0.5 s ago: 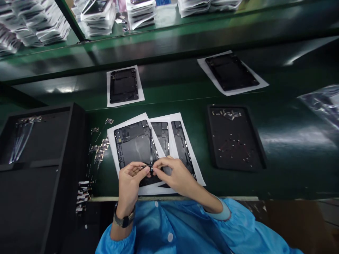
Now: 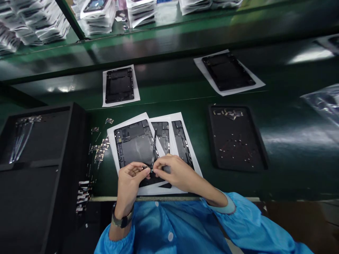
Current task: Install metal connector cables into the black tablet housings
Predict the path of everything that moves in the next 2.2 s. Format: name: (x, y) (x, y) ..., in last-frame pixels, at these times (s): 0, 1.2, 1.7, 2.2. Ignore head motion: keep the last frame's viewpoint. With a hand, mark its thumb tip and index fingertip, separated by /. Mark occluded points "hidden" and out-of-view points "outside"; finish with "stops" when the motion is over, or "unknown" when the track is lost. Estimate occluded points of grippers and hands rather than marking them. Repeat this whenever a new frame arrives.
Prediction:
black tablet housing on white sheet: (119, 85) (119, 85) (103, 90) hidden
flat cable with metal connector: (154, 150) (140, 153) stops
left hand: (150, 168)/(146, 166) (132, 167)/(135, 170) (121, 128)/(120, 126) (118, 123)/(121, 126)
right hand: (154, 169)/(154, 175) (130, 101)/(132, 102) (116, 92)/(122, 92) unknown

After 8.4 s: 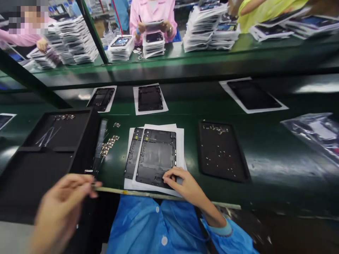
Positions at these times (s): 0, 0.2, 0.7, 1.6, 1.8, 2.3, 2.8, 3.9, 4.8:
black tablet housing on white sheet: (157, 157) (157, 157) (157, 157) (157, 157) (157, 157) (157, 157) (157, 157) (158, 157) (158, 122)
black tablet housing on white sheet: (150, 98) (150, 98) (150, 98) (150, 98) (150, 98) (150, 98) (150, 98) (150, 98) (128, 88)
flat cable with metal connector: (102, 136) (160, 157) (168, 160) (168, 160) (169, 160) (169, 160) (169, 161) (157, 156) (157, 156)
right hand: (164, 177)/(163, 181) (164, 177)/(163, 180) (163, 177)/(162, 182) (162, 179)/(163, 182) (162, 179)/(163, 183) (163, 178)/(163, 183) (162, 178)/(163, 182) (176, 138)/(181, 140) (174, 98)/(178, 99)

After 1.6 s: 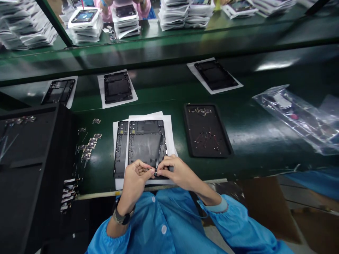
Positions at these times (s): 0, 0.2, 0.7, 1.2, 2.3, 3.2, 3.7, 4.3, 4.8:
black tablet housing on white sheet: (147, 146) (147, 146) (147, 146) (147, 146) (148, 150) (143, 113) (136, 81) (137, 82) (128, 82)
black tablet housing on white sheet: (118, 87) (118, 87) (118, 87) (118, 87) (118, 87) (98, 76) (93, 72) (67, 84) (58, 161)
flat cable with metal connector: (159, 152) (159, 152) (159, 152) (160, 152) (146, 149) (146, 149) (146, 149) hidden hidden
left hand: (156, 169)/(149, 169) (157, 170)/(149, 169) (159, 171)/(150, 170) (158, 169)/(150, 169) (133, 146)/(133, 148) unknown
right hand: (155, 172)/(156, 175) (155, 172)/(156, 176) (155, 172)/(156, 176) (155, 172)/(156, 175) (164, 127)/(169, 128) (157, 82)/(161, 83) (144, 55)/(145, 58) (142, 84)/(144, 86) (132, 91)/(137, 87)

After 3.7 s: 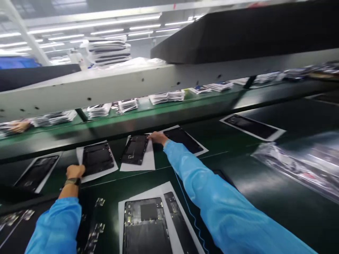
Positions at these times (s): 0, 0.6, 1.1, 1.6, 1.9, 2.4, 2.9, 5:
black tablet housing on white sheet: (135, 150) (136, 152) (128, 154) (104, 172) (81, 190) stops
black tablet housing on white sheet: (97, 158) (89, 241) outside outside outside outside (157, 250) (157, 250)
left hand: (85, 159)/(82, 159) outside/(67, 253) outside outside outside outside unknown
right hand: (141, 133)/(141, 133) (141, 156)/(143, 156) (132, 165)/(136, 159) unknown

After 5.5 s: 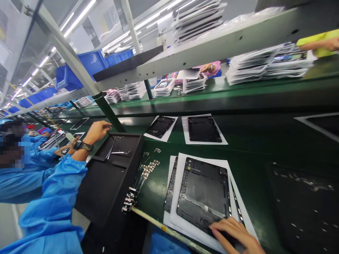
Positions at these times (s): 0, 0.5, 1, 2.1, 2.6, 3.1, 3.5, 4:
flat cable with metal connector: (110, 128) (119, 165) (211, 196) (203, 198) (208, 199) (208, 199) (210, 200) (213, 203)
left hand: (109, 130)/(112, 127) (113, 191)/(114, 185) (208, 220)/(206, 216) (209, 220)/(206, 219) (213, 224)/(210, 223) (212, 225)/(209, 224) (212, 226)/(211, 226) (211, 227)/(211, 228)

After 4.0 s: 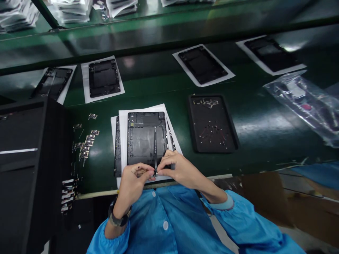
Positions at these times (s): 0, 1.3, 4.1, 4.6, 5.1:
black tablet housing on white sheet: (147, 139) (148, 144) (57, 66) stops
black tablet housing on white sheet: (104, 78) (104, 78) (147, 148) (140, 149) (140, 149)
flat cable with metal connector: (155, 147) (60, 71) stops
flat cable with metal connector: (18, 150) (18, 150) (18, 150) (23, 154) outside
left hand: (154, 171)/(154, 171) (110, 122)/(110, 119) (122, 165)/(125, 154) (3, 165)/(6, 156) (28, 152)/(28, 145)
right hand: (156, 172)/(156, 175) (159, 111)/(162, 110) (163, 134)/(159, 133) (156, 157)/(160, 158) (153, 163)/(155, 168)

